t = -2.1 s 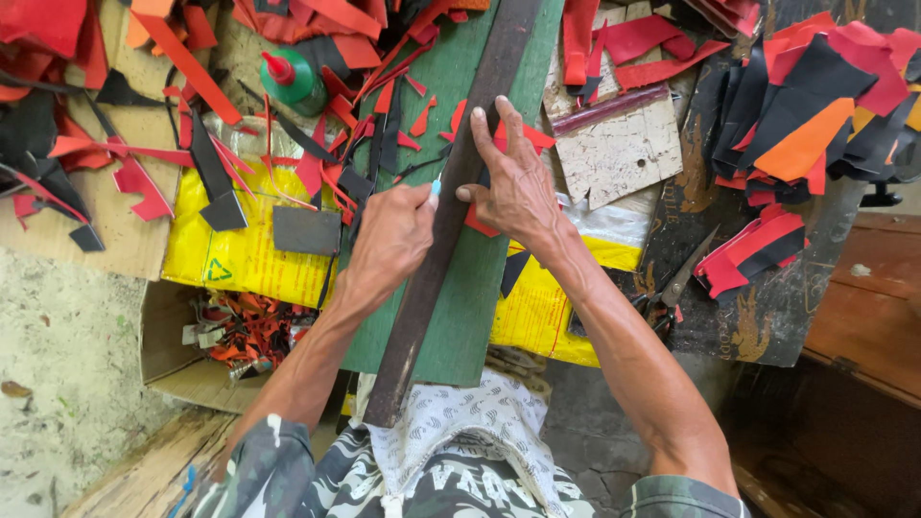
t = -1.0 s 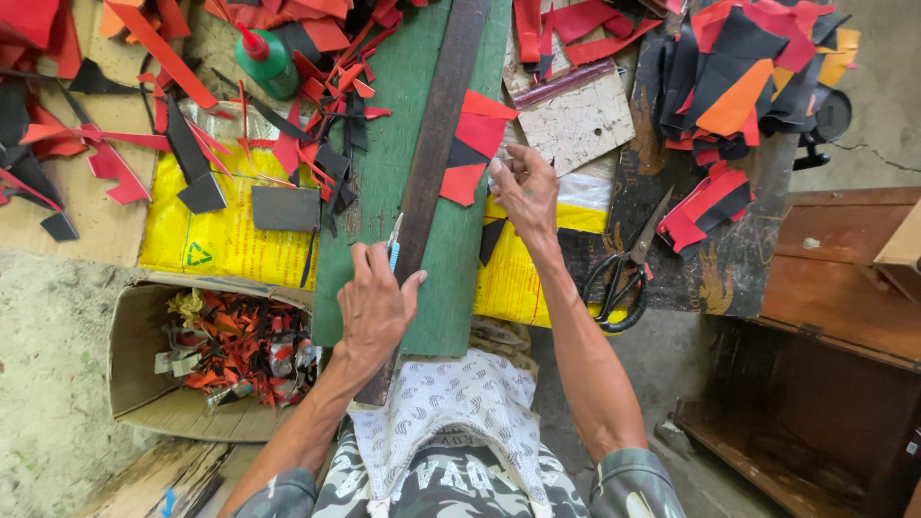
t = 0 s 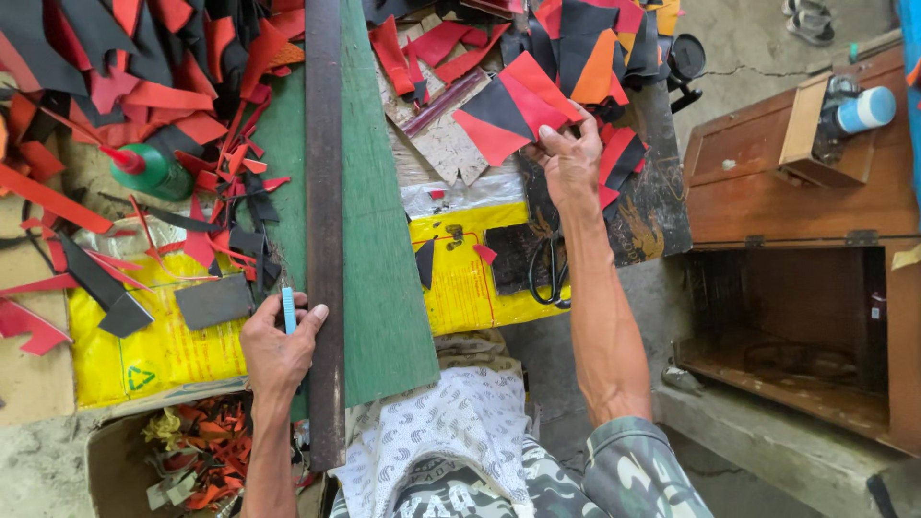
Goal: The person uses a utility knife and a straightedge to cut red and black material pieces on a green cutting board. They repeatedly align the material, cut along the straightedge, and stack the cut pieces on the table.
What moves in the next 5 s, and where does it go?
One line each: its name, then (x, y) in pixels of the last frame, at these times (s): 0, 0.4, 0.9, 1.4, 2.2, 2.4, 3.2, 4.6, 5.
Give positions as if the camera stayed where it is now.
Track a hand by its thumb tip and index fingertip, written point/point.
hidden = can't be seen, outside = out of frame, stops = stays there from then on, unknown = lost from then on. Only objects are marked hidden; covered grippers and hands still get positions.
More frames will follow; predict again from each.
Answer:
long dark straightedge: (325, 201) (322, 202) (320, 202) (319, 201) (319, 202) (320, 204) (342, 210) (335, 205) (325, 206)
red patchwork piece with black triangle: (515, 111) (478, 143) (475, 148) (471, 148) (601, 68) (587, 56) stops
jagged red patchwork piece with black stripe: hidden hidden hidden hidden hidden hidden hidden (419, 160) (467, 126)
right hand: (542, 125)/(563, 97) (513, 141)/(525, 121) (516, 140)/(519, 129) (510, 146)/(519, 136) (645, 20)/(665, 3) (631, 39)/(640, 17) (470, 70)/(466, 59) (451, 203)/(451, 204) (465, 193)/(469, 191)

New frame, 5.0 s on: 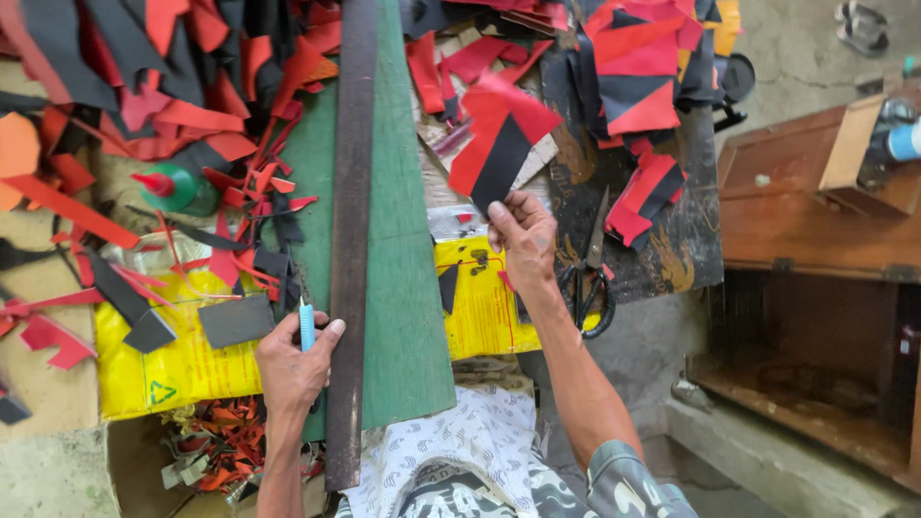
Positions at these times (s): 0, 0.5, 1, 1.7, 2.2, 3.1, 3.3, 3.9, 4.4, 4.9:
light blue utility knife: (307, 325) (299, 328) (297, 329) (296, 332) (297, 331) (298, 329) (298, 328) (273, 341) (315, 340) (348, 335)
long dark straightedge: (350, 216) (344, 217) (343, 218) (340, 219) (341, 220) (344, 219) (343, 218) (323, 255) (354, 242) (373, 242)
jagged red patchwork piece with black stripe: (499, 141) (503, 166) (501, 171) (493, 169) (493, 169) (496, 168) (496, 166) (496, 163) (390, 197) (382, 182)
left hand: (338, 323)/(328, 322) (331, 324)/(319, 321) (331, 327)/(319, 324) (328, 329)/(317, 326) (329, 327)/(318, 325) (330, 326)/(319, 323) (331, 325)/(319, 322) (299, 342)/(296, 335) (340, 336)/(337, 332) (371, 328)/(364, 344)
right hand: (492, 209)/(496, 207) (502, 211)/(500, 218) (506, 212)/(506, 212) (484, 202)/(503, 156) (482, 206)/(500, 160) (519, 167)/(544, 152) (517, 162)/(546, 151) (535, 151)/(535, 148) (393, 154)/(398, 145) (403, 147)/(400, 134)

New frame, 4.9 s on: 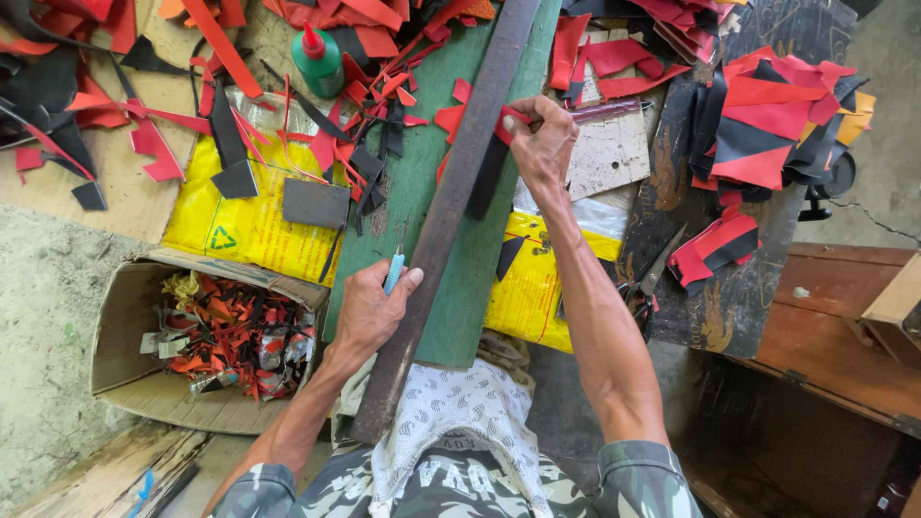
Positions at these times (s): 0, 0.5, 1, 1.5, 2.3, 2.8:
light blue utility knife: (394, 270) (404, 262) (403, 260) (403, 262) (359, 371) (351, 370)
left hand: (419, 272)/(404, 285) (425, 266)/(398, 289) (423, 264)/(399, 282) (422, 266)/(397, 282) (381, 369)/(369, 372) (378, 367)/(367, 377)
right hand: (511, 119)/(514, 106) (507, 118)/(515, 103) (506, 118)/(512, 107) (465, 165)/(482, 114) (469, 219)/(483, 118) (471, 222)/(483, 120)

